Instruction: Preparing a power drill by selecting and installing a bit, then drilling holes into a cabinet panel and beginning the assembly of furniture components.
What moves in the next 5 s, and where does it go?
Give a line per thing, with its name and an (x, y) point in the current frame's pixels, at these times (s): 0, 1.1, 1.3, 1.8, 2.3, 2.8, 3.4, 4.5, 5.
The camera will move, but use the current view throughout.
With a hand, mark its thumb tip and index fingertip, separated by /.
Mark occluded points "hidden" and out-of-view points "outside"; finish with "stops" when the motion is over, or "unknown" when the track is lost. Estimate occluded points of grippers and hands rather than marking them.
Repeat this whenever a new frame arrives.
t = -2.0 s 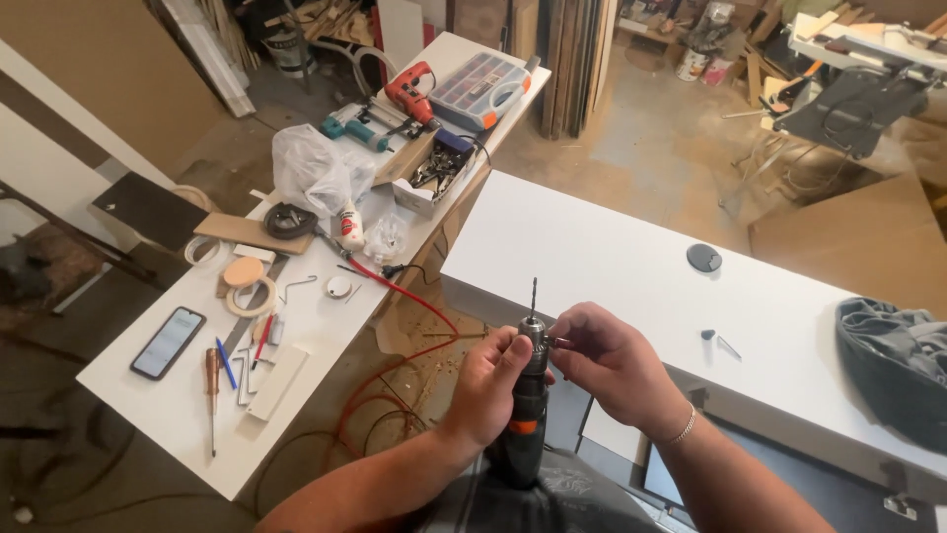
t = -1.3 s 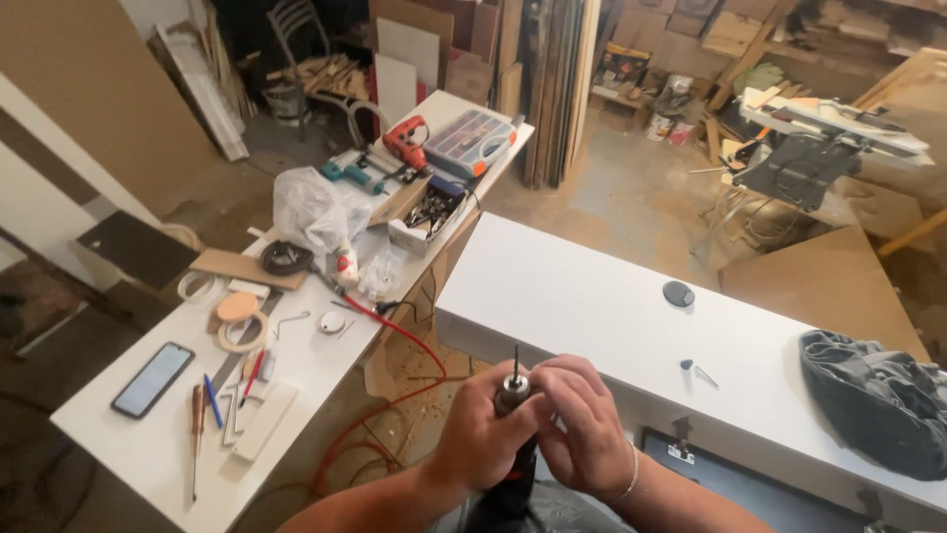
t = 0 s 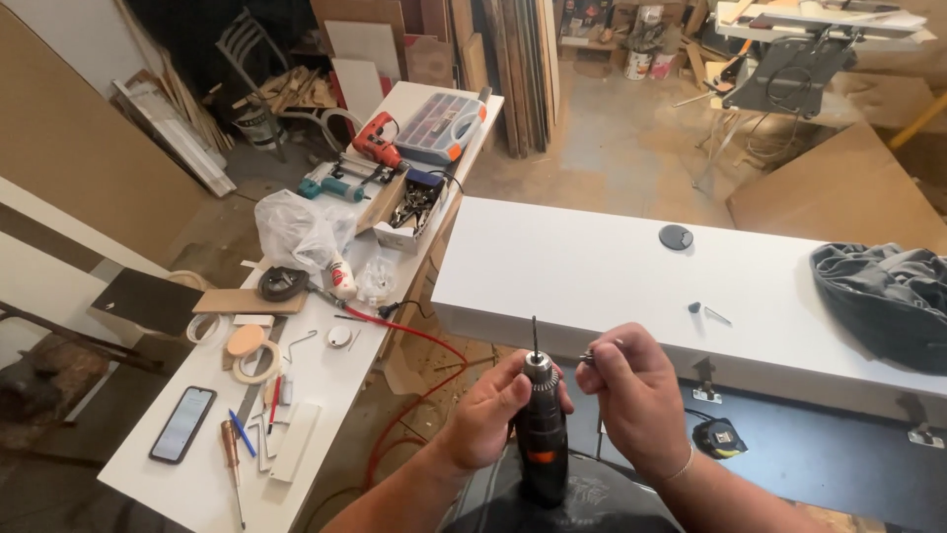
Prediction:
dark grey power drill with orange switch: (542, 437) (541, 452) (540, 447) (592, 508) (567, 462) (545, 420) (518, 421) (520, 438) outside
small metal chuck key: (595, 355) (579, 401) (576, 391) hidden hidden hidden (551, 388) (547, 403) hidden
left hand: (528, 381)/(553, 378) (524, 374)/(549, 383) (519, 390)/(561, 386) (615, 501)/(607, 508) (604, 502)/(601, 515) (588, 404)/(557, 404) (538, 393)/(522, 359) (527, 413)/(527, 376) (593, 508)/(578, 527)
right hand: (592, 352)/(590, 359) (587, 400)/(575, 398) (580, 397)/(570, 370) unknown

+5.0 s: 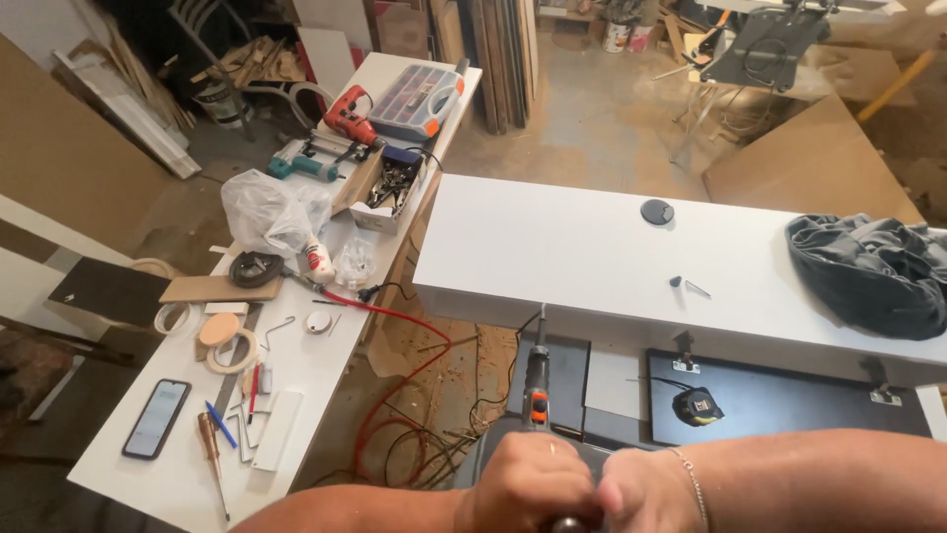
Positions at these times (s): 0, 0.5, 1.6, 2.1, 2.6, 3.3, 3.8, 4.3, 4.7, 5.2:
dark grey power drill with orange switch: (568, 524) (568, 531) (509, 409) (510, 414) (557, 490) (541, 404) (530, 423) (522, 424) (518, 427) (607, 516)
small metal chuck key: hidden hidden (535, 355) hidden hidden hidden (573, 359) (552, 365) (550, 383) (528, 393)
left hand: (595, 496)/(579, 514) (594, 506)/(585, 515) (522, 371)/(512, 332) (516, 370)/(529, 350) (596, 495)/(577, 484) (589, 420)/(566, 426) (531, 376)/(546, 352) (541, 392)/(533, 356) (539, 387)/(547, 358) (617, 497)/(612, 516)
right hand: (615, 495)/(613, 486) (649, 515)/outside (533, 362)/(536, 350) (533, 372)/(531, 344) (648, 419)/(624, 465) (590, 432)/(592, 365) (574, 366)/(567, 359) (553, 372)/(552, 366) (550, 399)/(536, 338) (676, 486)/(672, 505)

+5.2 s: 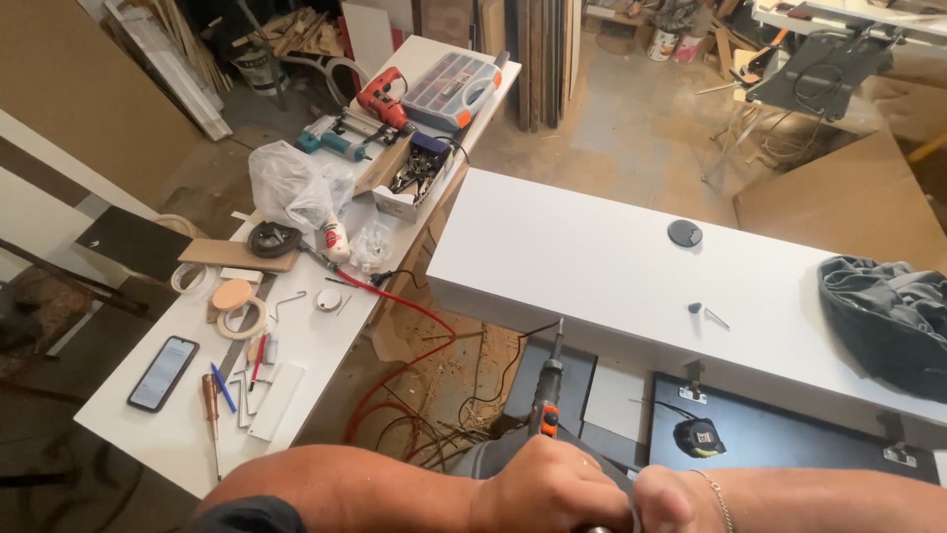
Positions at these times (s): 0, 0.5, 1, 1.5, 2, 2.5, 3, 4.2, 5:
dark grey power drill with orange switch: (595, 529) (615, 521) (482, 444) (327, 461) (324, 436) (485, 399) (641, 425) outside outside
small metal chuck key: (531, 394) (508, 401) (485, 408) (326, 346) (303, 334) stops
left hand: (608, 510)/(600, 529) (634, 498)/(618, 520) (450, 401)/(473, 411) (251, 423)/(303, 429) (260, 386)/(304, 403) (494, 347)/(500, 373) (646, 354)/(650, 386) (682, 494)/(677, 520) (756, 493)/(754, 512)
right hand: (666, 509)/(659, 527) (653, 507)/(649, 482) (500, 406)/(493, 405) (331, 343)/(324, 347) (330, 371)/(328, 360) (497, 435)/(483, 406) (642, 523)/(608, 468) outside outside

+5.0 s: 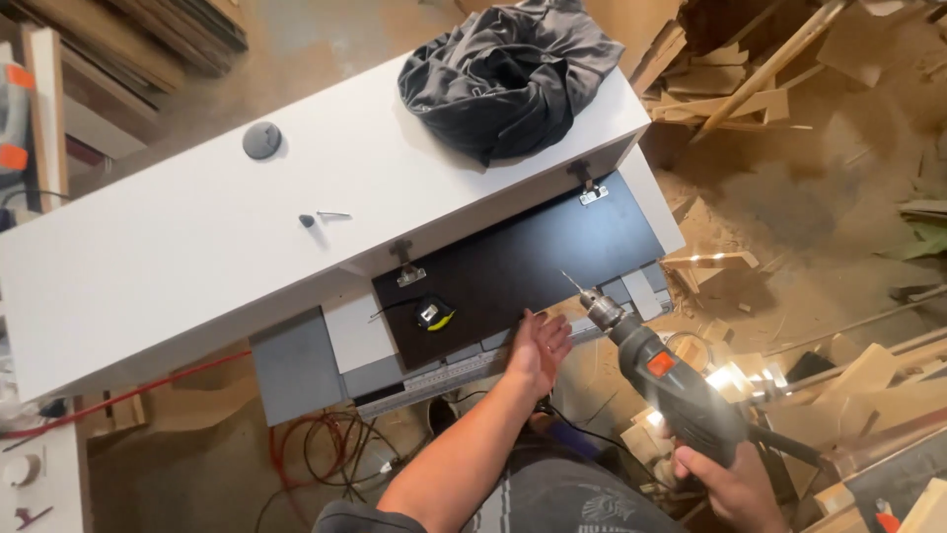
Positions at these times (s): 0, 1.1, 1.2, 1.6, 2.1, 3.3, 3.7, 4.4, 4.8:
dark grey power drill with orange switch: (669, 379) (587, 292) (584, 292) (577, 292) (575, 292) (558, 295) stops
left hand: (524, 314)/(547, 319) (546, 307)/(564, 319) (550, 308)/(562, 320) (548, 308)/(570, 315) (549, 309)/(564, 322) (552, 306)/(575, 315) stops
right hand: (678, 451)/(677, 455) (636, 325)/(619, 268) (631, 323)/(613, 267) (620, 321)/(604, 267) (621, 321)/(600, 267) (598, 320)/(580, 270) stops

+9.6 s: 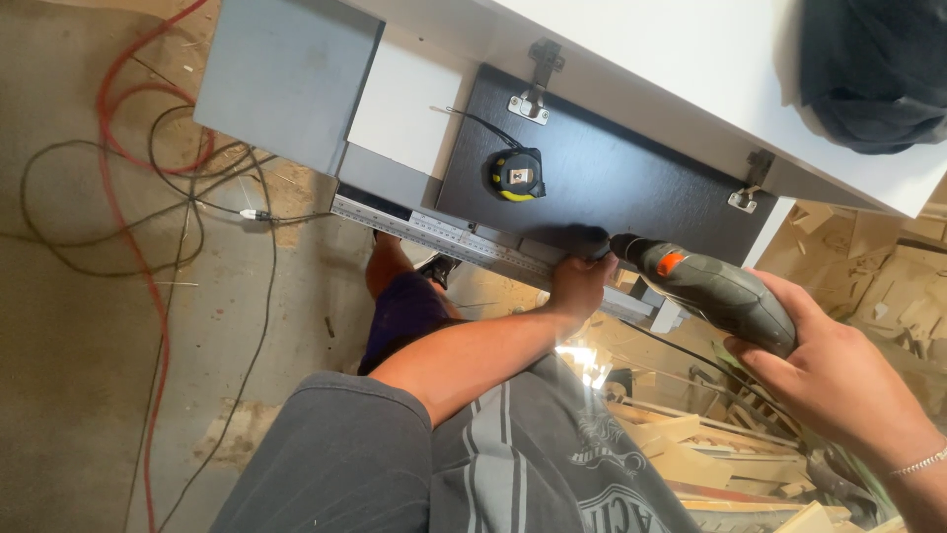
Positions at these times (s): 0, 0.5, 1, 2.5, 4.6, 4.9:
dark grey power drill with orange switch: (700, 284) (720, 290) (854, 399) hidden outside outside
left hand: (613, 255)/(612, 284) (613, 254)/(615, 279) (645, 256)/(640, 240) (714, 437)/(687, 405) outside outside
right hand: (740, 352)/(744, 279) (769, 361)/(776, 284) (861, 483)/(829, 461) unknown

